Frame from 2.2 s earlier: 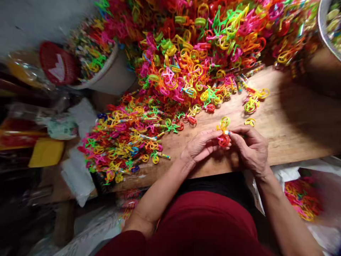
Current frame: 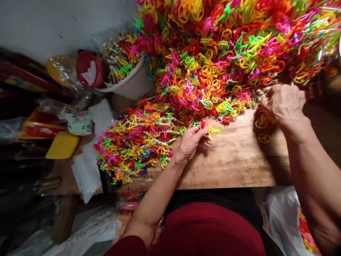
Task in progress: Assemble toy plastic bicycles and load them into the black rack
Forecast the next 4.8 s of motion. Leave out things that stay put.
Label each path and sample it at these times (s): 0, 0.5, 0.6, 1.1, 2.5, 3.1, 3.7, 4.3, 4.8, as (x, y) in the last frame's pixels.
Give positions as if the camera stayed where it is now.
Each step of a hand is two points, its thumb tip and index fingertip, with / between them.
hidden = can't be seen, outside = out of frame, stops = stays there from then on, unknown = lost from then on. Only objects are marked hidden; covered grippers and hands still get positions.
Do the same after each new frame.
pink toy bicycle with red and yellow wheels: (209, 129) (229, 149) (230, 150) (235, 148) (240, 162) (147, 122) hidden hidden hidden
green toy bicycle with yellow and red wheels: (226, 112) (226, 112) (226, 112) (226, 112) (226, 112) (226, 112) (236, 134) (239, 146) (245, 141)
colorful wrapped candy stick: hidden (235, 146) (236, 149) (241, 149) (243, 159) hidden hidden hidden hidden
left hand: (214, 128)/(209, 132) (234, 148)/(232, 145) (236, 151)/(233, 147) (240, 149)/(237, 147) (245, 164)/(237, 164) (160, 122)/(162, 119) (226, 126)/(223, 128) (235, 147)/(229, 139) (246, 140)/(242, 140)
right hand: (259, 96)/(274, 102) (240, 148)/(236, 144) (242, 149)/(240, 146) (247, 148)/(243, 148) (245, 159)/(245, 163) (233, 126)/(234, 128) (244, 140)/(244, 142) (245, 142)/(247, 142) (250, 142)/(248, 141)

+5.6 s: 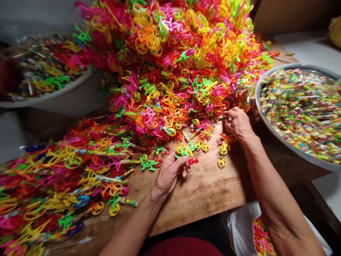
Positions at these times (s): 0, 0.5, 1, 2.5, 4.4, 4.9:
green toy bicycle with yellow and red wheels: (186, 156) (188, 172) (203, 191) (75, 159) hidden hidden
green toy bicycle with red and yellow wheels: (149, 163) (149, 163) (149, 163) (149, 163) (149, 163) (167, 153)
colorful wrapped candy stick: hidden (207, 158) (212, 185) (106, 151) hidden hidden
colorful wrapped candy stick: hidden hidden hidden hidden (224, 168) (202, 174)
left hand: (192, 155)/(188, 156) (194, 172)/(194, 173) (208, 199)/(211, 194) (99, 167)/(93, 166) (98, 151)/(94, 140) (169, 155)/(170, 148)
right hand: (227, 119)/(225, 118) (215, 162)/(210, 154) (216, 188)/(212, 182) (203, 186)/(201, 174) (214, 178)/(213, 172) (203, 181)/(196, 169)

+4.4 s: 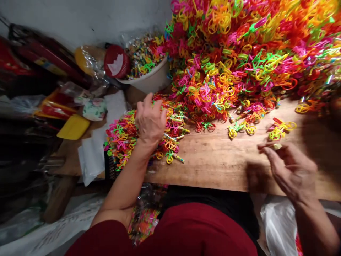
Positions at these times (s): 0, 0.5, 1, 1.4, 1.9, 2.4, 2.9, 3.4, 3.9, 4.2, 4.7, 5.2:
green toy bicycle with red and yellow wheels: (205, 127) (216, 122) (237, 142) (243, 156) (245, 154) (244, 163) (178, 127) hidden hidden hidden hidden hidden
orange toy bicycle with yellow and red wheels: hidden hidden (203, 133) (203, 133) (203, 133) (203, 133) (203, 133) (205, 131) (240, 138) (236, 137) (231, 147) (236, 154)
colorful wrapped candy stick: (273, 146) (247, 147) (238, 149) (244, 157) (245, 157) (244, 164) (185, 129) hidden hidden hidden hidden hidden
colorful wrapped candy stick: hidden hidden hidden hidden hidden hidden hidden hidden hidden (324, 80) (239, 144) (243, 152)
left hand: (169, 112)/(167, 105) (216, 125)/(216, 121) (238, 146)/(234, 146) (240, 157)/(240, 159) (242, 158)/(241, 159) (244, 165)/(242, 167) (176, 124)/(172, 128) (205, 137)/(205, 131) (243, 140)/(242, 143) (244, 135)/(239, 137) (235, 147)/(238, 148) (240, 153)/(244, 152)
right hand: (259, 153)/(258, 149) (246, 153)/(240, 142) (240, 152)/(238, 148) (246, 160)/(243, 156) (249, 159)/(247, 155) (249, 168)/(246, 167) (243, 163)/(242, 149) (252, 158)/(244, 154) (303, 99)/(295, 98) (303, 95)/(301, 90) (246, 151)/(237, 143) (245, 155)/(243, 151)

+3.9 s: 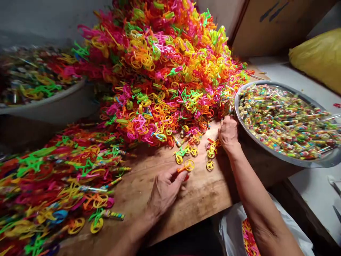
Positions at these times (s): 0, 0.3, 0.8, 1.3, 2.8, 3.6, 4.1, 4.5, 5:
orange toy bicycle with yellow and red wheels: (185, 169) (181, 168) (176, 184) (183, 189) hidden hidden hidden hidden hidden
green toy bicycle with two yellow wheels: (184, 153) (184, 153) (184, 153) (184, 153) (185, 155) (174, 166) (182, 181) (183, 181) (187, 187)
colorful wrapped candy stick: hidden (230, 110) (184, 177) (190, 184) hidden hidden hidden hidden hidden
colorful wrapped candy stick: hidden hidden (216, 132) (216, 132) (216, 132) (189, 159) (182, 189) (188, 192) (194, 197)
left hand: (187, 171)/(189, 172) (187, 166)/(186, 165) (178, 185)/(184, 181) (183, 192)/(191, 183) (177, 159)/(176, 158) (174, 167)/(173, 166) (182, 188)/(185, 187) (184, 187)/(186, 187) (188, 195)/(190, 192)
right hand: (223, 123)/(219, 121) (222, 120)/(221, 115) (191, 182)/(182, 176) (191, 188)/(189, 183) (200, 167)/(195, 164) (195, 159)/(189, 154) (188, 188)/(181, 182) (192, 192)/(189, 186) (196, 196)/(193, 192)

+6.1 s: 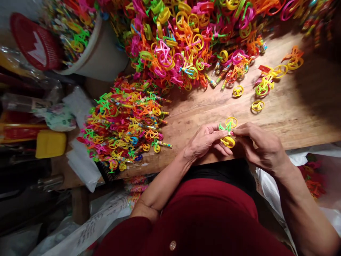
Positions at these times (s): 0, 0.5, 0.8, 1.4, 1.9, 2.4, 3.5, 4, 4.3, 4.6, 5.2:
green toy bicycle with two yellow wheels: (228, 132) (118, 99) hidden hidden hidden hidden hidden hidden hidden hidden hidden
orange toy bicycle with red and pink wheels: hidden hidden hidden hidden hidden hidden (220, 87) (225, 109) (227, 116) (234, 123) (231, 124)
colorful wrapped candy stick: (231, 133) (132, 99) hidden hidden hidden hidden hidden hidden hidden hidden hidden
colorful wrapped candy stick: hidden hidden (208, 76) (260, 105) (249, 107) (292, 97) (252, 109) (237, 113) (237, 121) (237, 128) (232, 128)
colorful wrapped candy stick: hidden hidden hidden hidden hidden hidden hidden hidden hidden (244, 139) (233, 137)
colorful wrapped candy stick: hidden hidden hidden hidden hidden (294, 112) (262, 121) (255, 123) (253, 128) (256, 144) (249, 145)
left hand: (235, 133)/(232, 135) (125, 100)/(117, 101) (174, 86)/(176, 83) (225, 84)/(221, 80) (248, 107)/(237, 118) (239, 74)/(244, 67) (217, 86)/(212, 87) (226, 112)/(224, 114) (230, 118)/(229, 120) (237, 125)/(233, 126) (236, 125)/(229, 129)
right hand: (239, 138)/(232, 136) (218, 113)/(213, 107) (212, 85)/(209, 83) (259, 102)/(257, 103) (234, 110)/(229, 106) (279, 101)/(262, 107) (246, 115)/(239, 113) (239, 119)/(234, 114) (238, 125)/(232, 120) (244, 138)/(237, 126) (238, 140)/(227, 129)

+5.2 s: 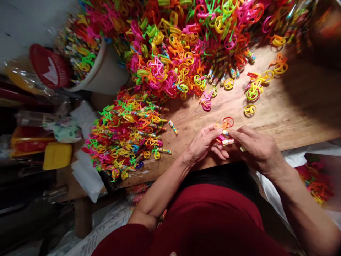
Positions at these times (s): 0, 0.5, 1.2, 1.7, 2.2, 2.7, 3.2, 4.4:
pink toy bicycle with yellow and pink wheels: (207, 99) (205, 101) (216, 121) (224, 131) (230, 139) (135, 119) hidden hidden
colorful wrapped candy stick: (228, 142) (235, 121) (230, 119) (228, 130) (232, 139) (153, 119) hidden hidden
colorful wrapped candy stick: (243, 149) (243, 135) (254, 128) (250, 138) (255, 146) (231, 128) (240, 121) hidden
left hand: (228, 131)/(223, 134) (200, 107)/(196, 109) (221, 117)/(212, 116) (226, 135)/(225, 137) (239, 141)/(230, 143) (149, 118)/(147, 117) (219, 75)/(217, 78) (200, 91)/(204, 87)
right hand: (233, 145)/(221, 134) (229, 128)/(227, 126) (233, 123)/(230, 118) (232, 133)/(229, 129) (241, 145)/(236, 143) (219, 129)/(215, 127) (232, 121)/(228, 118) (214, 69)/(210, 75)

